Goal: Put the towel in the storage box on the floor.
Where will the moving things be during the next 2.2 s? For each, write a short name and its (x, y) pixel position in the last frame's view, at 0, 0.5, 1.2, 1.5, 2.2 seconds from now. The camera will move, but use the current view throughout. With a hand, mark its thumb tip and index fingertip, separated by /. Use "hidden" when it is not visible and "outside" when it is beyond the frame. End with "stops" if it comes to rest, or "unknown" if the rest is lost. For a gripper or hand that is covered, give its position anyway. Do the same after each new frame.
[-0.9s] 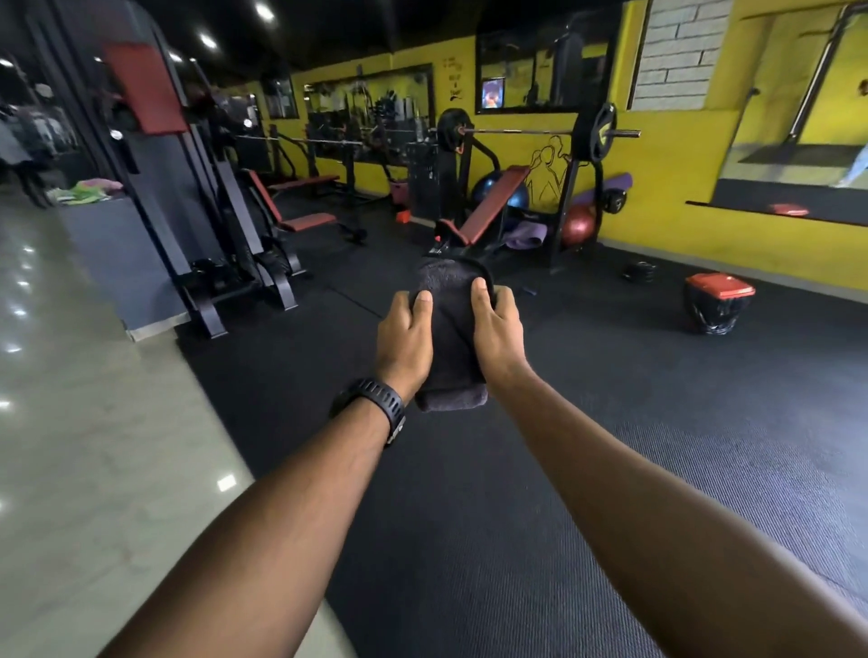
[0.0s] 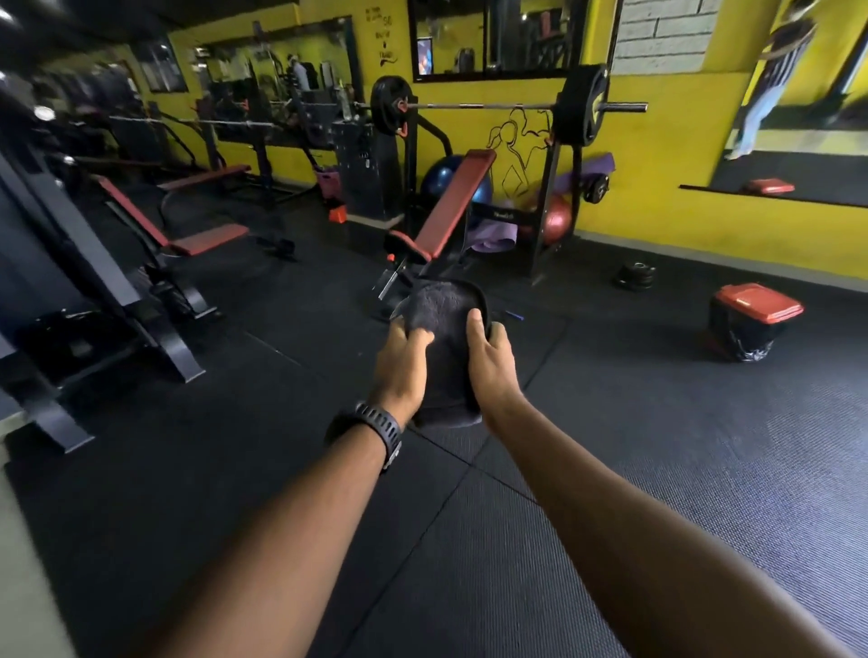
folded dark gray towel: (448, 353) (446, 261) (441, 279) (438, 300) (440, 360)
left hand: (429, 328)/(425, 328) (438, 246)/(432, 249) (434, 272)/(431, 274) (432, 294)/(431, 295) (436, 356)/(434, 360)
right hand: (472, 308)/(467, 341) (453, 243)/(455, 253) (450, 268)/(452, 279) (448, 294)/(449, 303) (449, 365)/(454, 373)

